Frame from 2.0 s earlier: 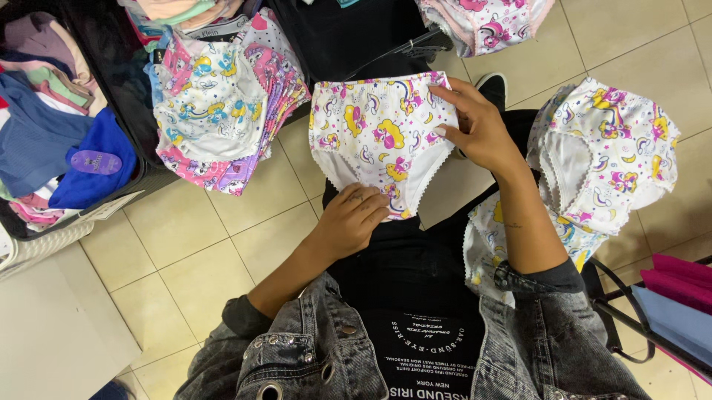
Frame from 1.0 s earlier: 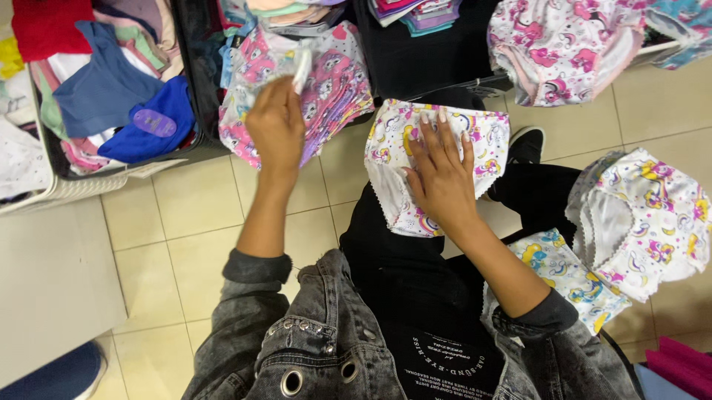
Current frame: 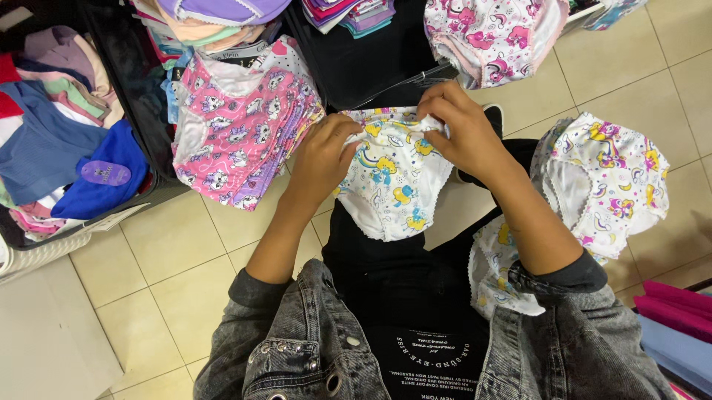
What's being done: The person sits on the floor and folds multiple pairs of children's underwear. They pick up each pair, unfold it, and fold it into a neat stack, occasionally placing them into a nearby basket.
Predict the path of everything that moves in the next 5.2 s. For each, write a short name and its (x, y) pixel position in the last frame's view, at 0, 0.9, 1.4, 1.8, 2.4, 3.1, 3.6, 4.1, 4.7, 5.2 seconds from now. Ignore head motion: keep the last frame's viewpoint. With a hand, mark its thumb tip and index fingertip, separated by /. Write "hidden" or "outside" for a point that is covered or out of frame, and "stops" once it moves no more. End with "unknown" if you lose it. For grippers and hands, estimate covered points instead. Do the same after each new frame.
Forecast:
white underwear with blue and yellow print: (392, 178) (393, 191) (419, 193) (482, 151) (486, 184) (397, 176) (394, 165) (400, 164) (402, 148) (402, 148)
pink unicorn print underwear: (239, 124) (239, 124) (239, 124) (239, 124) (239, 124) (239, 124) (239, 124) (239, 124) (239, 124) (224, 118)
left hand: (357, 146)/(362, 138) (353, 165)/(358, 166) (386, 192)/(384, 199) (364, 204)/(400, 165) (381, 239)/(375, 228) (338, 153)/(331, 155) (346, 148)/(345, 120) (394, 160)/(409, 136) (271, 151)/(267, 143) (261, 145)/(259, 141)
right hand: (428, 132)/(417, 119) (439, 151)/(427, 149) (464, 160)/(468, 167) (552, 177)/(564, 129) (536, 208)/(571, 176) (465, 139)/(488, 118) (445, 153)/(453, 111) (391, 248)/(372, 232) (473, 302)/(455, 261) (598, 227)/(649, 180)

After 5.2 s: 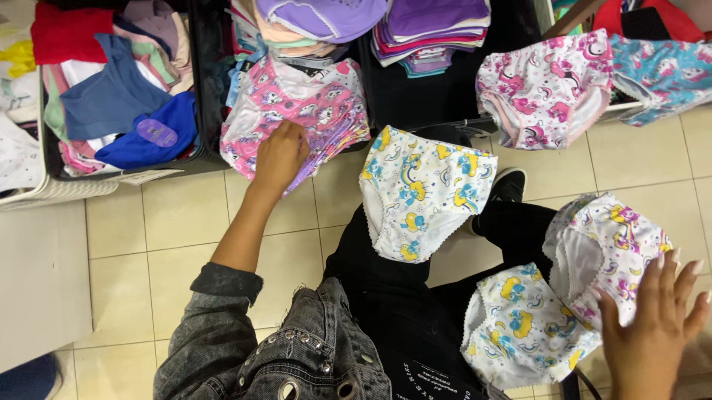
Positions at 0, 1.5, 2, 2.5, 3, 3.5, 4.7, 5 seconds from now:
pink unicorn print underwear: (291, 108) (466, 210) (471, 232) (482, 202) (522, 196) (503, 209) (687, 99) (639, 102)
left hand: (306, 144)/(305, 140) (467, 196)/(473, 193) (457, 213)/(484, 216) (435, 229)/(437, 220) (459, 265)/(443, 249) (445, 220)/(425, 204) (699, 46)/outside (663, 42)/(688, 17)
right hand: (603, 299)/(659, 265) (484, 227)/(494, 205) (522, 234)/(502, 235) (553, 241)/(530, 189) (585, 228)/(629, 153) (638, 267)/(634, 245) outside outside

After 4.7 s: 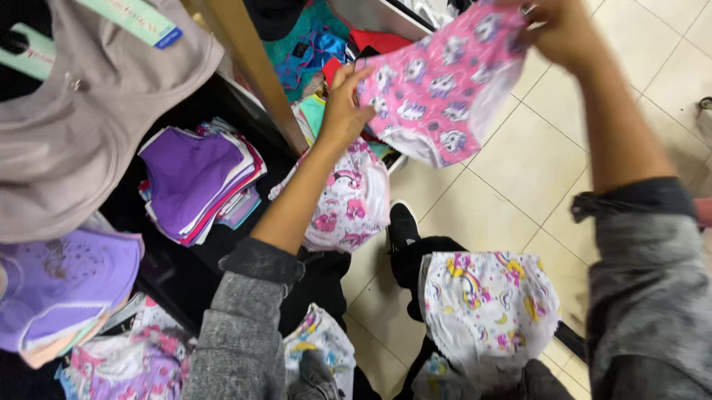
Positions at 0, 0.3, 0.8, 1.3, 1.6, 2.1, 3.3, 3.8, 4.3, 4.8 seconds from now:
pink unicorn print underwear: (443, 87) (418, 97) (425, 94) (408, 101) stops
purple cat print underwear: (128, 367) (128, 367) (128, 367) (149, 359) (147, 362) (144, 370) (243, 261) (301, 270) (358, 301) (330, 190)
left hand: (387, 105)/(388, 47) (371, 98)/(372, 68) (364, 232)/(372, 207) (194, 373)/(171, 366) (184, 361)/(177, 361) (136, 381)/(154, 376) outside outside/(217, 366) outside/(276, 383) (271, 228)/(242, 213)
right hand: (510, 46)/(485, 5) (465, 58)/(434, 25) (442, 103)/(435, 71) (411, 261)/(378, 239) (411, 339)/(368, 316) outside (293, 296)/(290, 270) (351, 346)/(327, 294) (432, 316)/(435, 298) (359, 137)/(331, 138)

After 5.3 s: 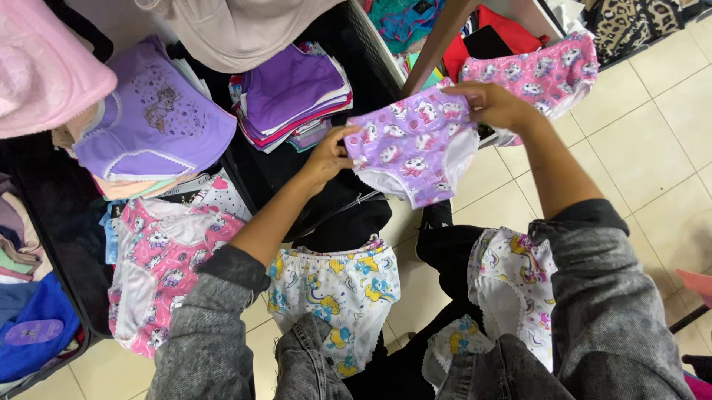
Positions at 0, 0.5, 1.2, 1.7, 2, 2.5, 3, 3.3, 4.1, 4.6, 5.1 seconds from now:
pink unicorn print underwear: (161, 267) (161, 267) (149, 315) (146, 341) (154, 338) (159, 330) (154, 275) outside outside outside outside
left hand: (377, 162)/(375, 114) (275, 211)/(275, 189) (235, 279)/(239, 276) (235, 272)/(246, 237) (259, 273)/(272, 247) (265, 271)/(271, 252) (206, 256)/(199, 244) (451, 385)/outside outside/(707, 377) (603, 356)/(700, 349) (599, 367)/(635, 366)
right hand: (461, 124)/(433, 87) (458, 140)/(440, 100) (506, 293)/(502, 269) (446, 338)/(440, 311) (409, 358)/(402, 332) (382, 368)/(373, 349) (383, 373)/(371, 350) outside (704, 398)/(681, 384) outside outside

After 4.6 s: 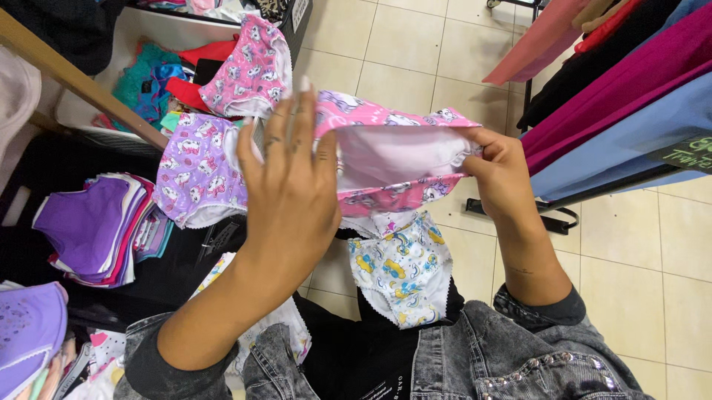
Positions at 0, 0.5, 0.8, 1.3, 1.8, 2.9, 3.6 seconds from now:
pink unicorn print underwear: (389, 153) (385, 167) (391, 190) (398, 169) (343, 90) (248, 76) (225, 106)
left hand: (315, 188)/(328, 137) (303, 197)/(309, 178) (318, 216)/(291, 213) (313, 187)/(318, 171) (227, 110)/(249, 92) (206, 96)/(189, 68) (147, 368)/(140, 364)
right hand: (461, 173)/(443, 133) (460, 189)/(465, 192) (496, 170)/(506, 161) (534, 102)/(530, 102) (448, 19)/(433, 6) (258, 27)/(227, 14) (292, 133)/(265, 122)

